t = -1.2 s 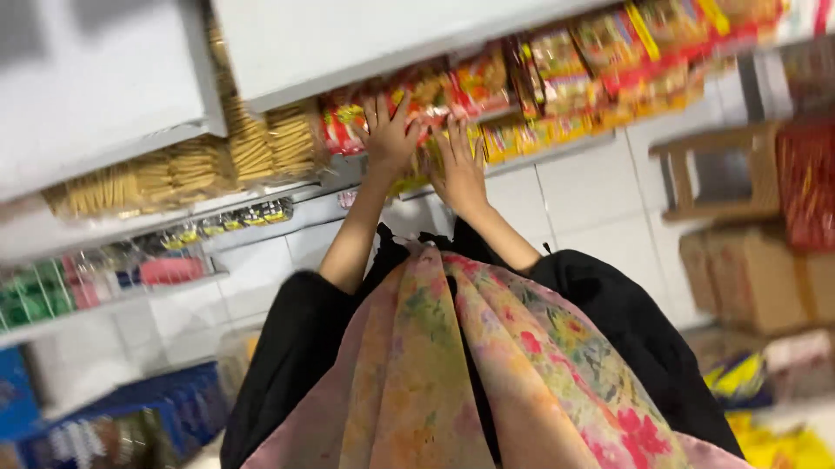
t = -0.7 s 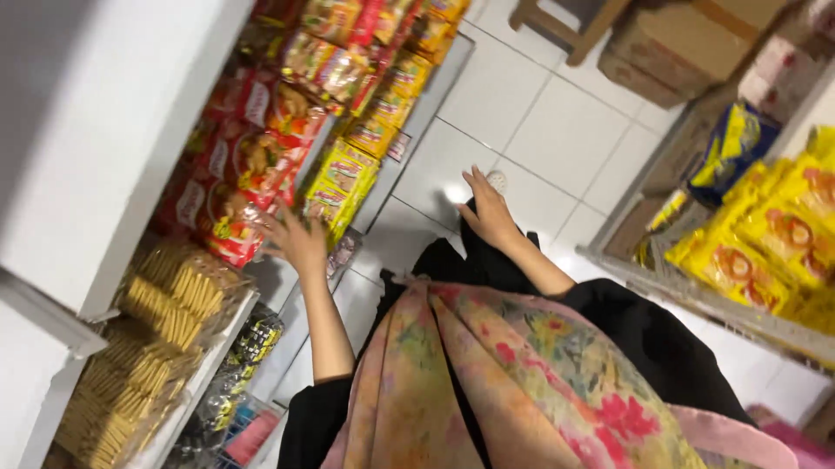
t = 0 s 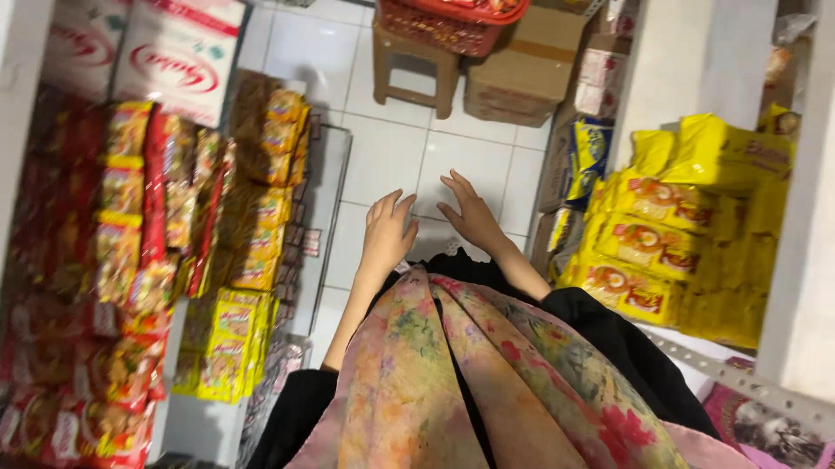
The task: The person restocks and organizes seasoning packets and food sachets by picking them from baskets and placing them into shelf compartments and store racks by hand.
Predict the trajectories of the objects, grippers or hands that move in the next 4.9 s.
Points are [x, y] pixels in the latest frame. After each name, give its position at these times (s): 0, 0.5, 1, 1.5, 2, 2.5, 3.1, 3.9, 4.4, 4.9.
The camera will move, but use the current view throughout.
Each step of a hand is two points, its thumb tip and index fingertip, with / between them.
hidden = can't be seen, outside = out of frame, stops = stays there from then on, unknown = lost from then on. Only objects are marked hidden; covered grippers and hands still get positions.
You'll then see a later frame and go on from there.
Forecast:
red Royco chicken seasoning packet: hidden hidden outside outside outside outside [418, 62] [390, 357] [273, 423] [177, 428]
left hand: [416, 223]/[412, 195] [462, 140]/[462, 122] outside outside outside outside [377, 147]/[371, 90] [392, 389]/[357, 368] [292, 406]/[272, 387] [230, 402]/[211, 403]
right hand: [439, 207]/[443, 179] [483, 140]/[483, 121] [486, 32]/[492, 19] [506, 3]/outside outside outside [423, 57]/[395, 18] [414, 392]/[361, 425] [267, 402]/[225, 419] [221, 365]/[206, 370]

